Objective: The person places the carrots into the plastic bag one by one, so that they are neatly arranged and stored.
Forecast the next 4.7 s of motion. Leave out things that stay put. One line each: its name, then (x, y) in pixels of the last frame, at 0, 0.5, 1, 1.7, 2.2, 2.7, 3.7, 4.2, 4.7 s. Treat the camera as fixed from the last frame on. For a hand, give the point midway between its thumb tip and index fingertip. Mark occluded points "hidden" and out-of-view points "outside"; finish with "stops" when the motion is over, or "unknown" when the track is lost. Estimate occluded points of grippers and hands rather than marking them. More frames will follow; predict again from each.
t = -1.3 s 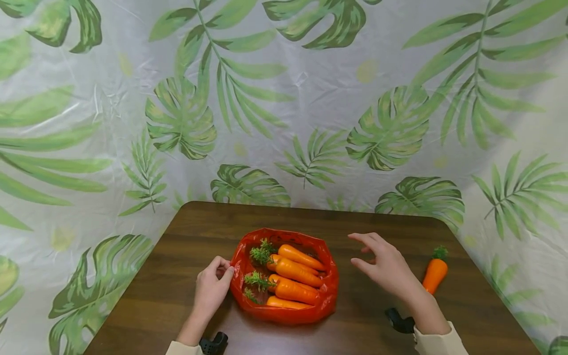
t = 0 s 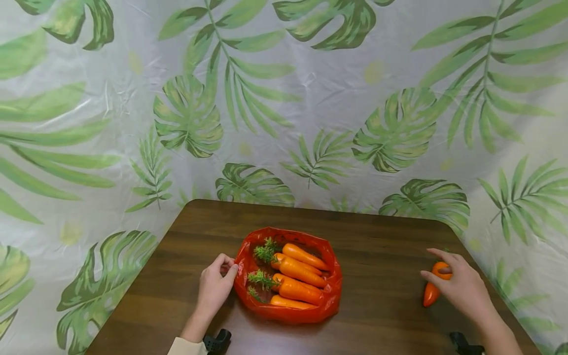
orange carrot with green top: (438, 279) (438, 279) (437, 279) (437, 277) (435, 280) (435, 282) (427, 275) (422, 277) (408, 273)
right hand: (425, 260) (436, 264) (437, 266) (436, 264) (433, 267) (433, 268) (425, 263) (417, 262) (404, 258)

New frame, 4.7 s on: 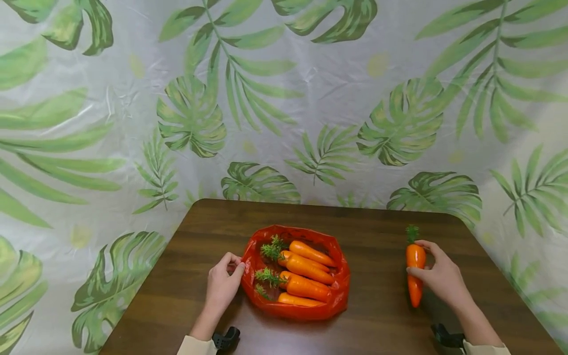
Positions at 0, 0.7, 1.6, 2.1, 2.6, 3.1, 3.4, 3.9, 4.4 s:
orange carrot with green top: (415, 270) (394, 265) (373, 255) (364, 244) (351, 235) (338, 227) (326, 224) (315, 228) (309, 245)
right hand: (413, 253) (391, 248) (372, 241) (362, 230) (349, 222) (335, 217) (324, 216) (313, 224) (308, 243)

